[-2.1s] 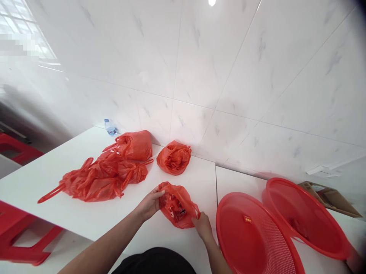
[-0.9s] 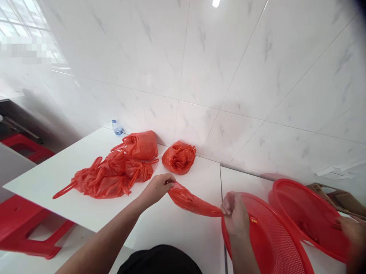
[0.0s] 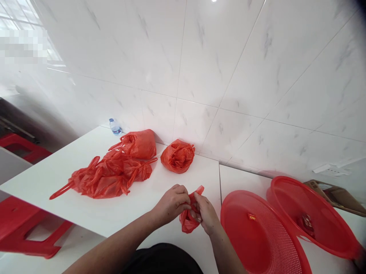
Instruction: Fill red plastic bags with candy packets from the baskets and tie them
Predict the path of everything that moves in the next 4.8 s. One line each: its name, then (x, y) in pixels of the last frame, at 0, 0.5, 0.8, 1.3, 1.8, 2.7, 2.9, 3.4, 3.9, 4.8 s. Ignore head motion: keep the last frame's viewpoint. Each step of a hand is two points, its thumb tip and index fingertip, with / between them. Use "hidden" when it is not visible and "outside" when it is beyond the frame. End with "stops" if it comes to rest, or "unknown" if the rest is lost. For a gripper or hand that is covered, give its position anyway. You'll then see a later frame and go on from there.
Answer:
red plastic bag: (190, 215) (190, 218) (188, 215) (188, 215) (194, 203) (160, 228) (142, 194) (109, 182) hidden hidden
bundle of red plastic bags: (178, 156) (178, 156) (178, 156) (178, 156) (178, 156) (178, 156) (178, 156) (178, 156) (177, 154) (187, 169)
left hand: (191, 205)/(190, 210) (191, 193)/(187, 199) (191, 193)/(186, 197) (190, 202)/(187, 202) (182, 225)/(180, 224) (155, 224)/(163, 220) (132, 198)/(143, 192) (163, 175)/(168, 167) (190, 169)/(189, 165) (183, 183)/(183, 181)
right hand: (196, 191)/(193, 206) (196, 211)/(188, 200) (197, 206)/(192, 194) (201, 200)/(196, 195) (207, 194)/(204, 192) (186, 219)/(186, 219) (190, 221)/(191, 225) (193, 219)/(193, 223) (193, 218)/(193, 222) (187, 185)/(187, 177)

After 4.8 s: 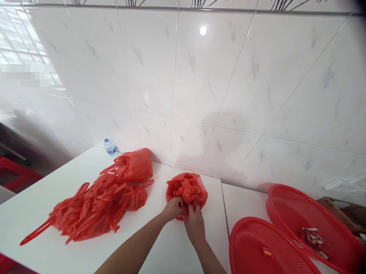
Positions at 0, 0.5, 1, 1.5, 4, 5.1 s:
bundle of red plastic bags: (186, 193) (186, 198) (185, 199) (188, 193) (182, 177) (182, 177)
red plastic bag: hidden hidden hidden hidden (208, 259) (208, 238)
left hand: (183, 211)/(182, 209) (185, 199)/(187, 196) (183, 215)/(188, 206) (186, 206)/(187, 198) (194, 223)/(195, 227) (193, 222)/(190, 209)
right hand: (187, 214)/(187, 203) (188, 224)/(185, 211) (199, 206)/(195, 204) (205, 208)/(204, 211) unknown

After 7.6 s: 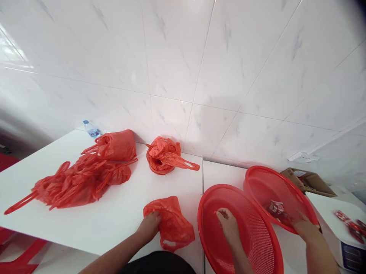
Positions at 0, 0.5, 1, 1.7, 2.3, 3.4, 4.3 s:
red plastic bag: (170, 222) (175, 203) (171, 213) (174, 209) (172, 211) (167, 212) (162, 211)
red and gold candy packet: (218, 213) (191, 216) (178, 195) (166, 198) stops
handful of candy packets: hidden hidden hidden (215, 209) hidden (158, 221) (158, 221)
handful of candy packets: hidden hidden hidden (237, 214) (237, 214) (230, 210) (189, 213)
left hand: (162, 229)/(162, 227) (171, 220)/(168, 217) (169, 208)/(171, 200) (166, 199)/(167, 195) (164, 200)/(165, 196) (163, 198)/(163, 195) (152, 197)/(153, 192)
right hand: (258, 202)/(255, 196) (193, 216)/(193, 217) (182, 210)/(182, 197) (212, 208)/(212, 200) unknown

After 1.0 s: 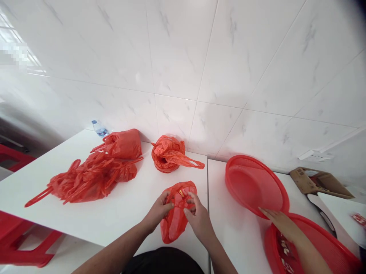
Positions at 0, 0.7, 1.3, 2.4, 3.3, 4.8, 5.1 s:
red plastic bag: (177, 211) (179, 206) (177, 209) (172, 210) (168, 208) (159, 210) (157, 204)
red and gold candy packet: (183, 193) (172, 196) (172, 196) (172, 196) (172, 196) hidden hidden
handful of candy packets: hidden (221, 208) hidden (164, 218) (164, 218) hidden hidden
handful of candy packets: hidden (243, 213) (243, 213) (236, 210) (195, 211) (160, 207) hidden
left hand: (174, 206)/(176, 198) (172, 197)/(172, 193) (169, 198)/(170, 194) (169, 195)/(169, 192) (158, 194)/(159, 189) (147, 193)/(148, 189) (140, 186)/(141, 182)
right hand: (187, 208)/(188, 195) (218, 206)/(218, 199) unknown

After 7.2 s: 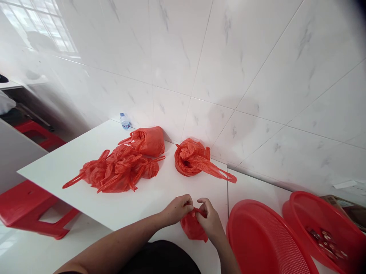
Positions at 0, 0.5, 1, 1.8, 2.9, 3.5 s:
red plastic bag: (194, 225) (192, 222) (190, 221) (138, 154) (118, 160) hidden
red plastic bag: (210, 168) (210, 168) (210, 168) (210, 168) (203, 175) (194, 196)
left hand: (191, 208)/(192, 210) (183, 213)/(181, 215) (171, 221)/(175, 203) (123, 165)/(129, 158) (176, 196)/(178, 180) (184, 208)/(183, 205)
right hand: (198, 211)/(196, 205) (206, 206)/(203, 204) (204, 215)/(209, 209) (197, 226)/(196, 226) (207, 188)/(205, 184) (194, 208)/(187, 210)

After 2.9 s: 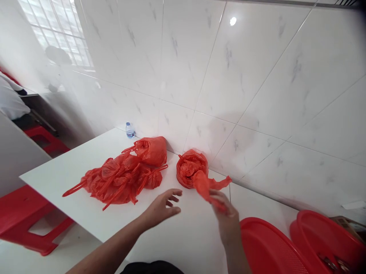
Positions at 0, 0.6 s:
red plastic bag: (207, 188) (197, 210)
left hand: (179, 209)/(181, 192) (187, 223)/(186, 220)
right hand: (212, 202)/(209, 197) (197, 224)/(189, 226)

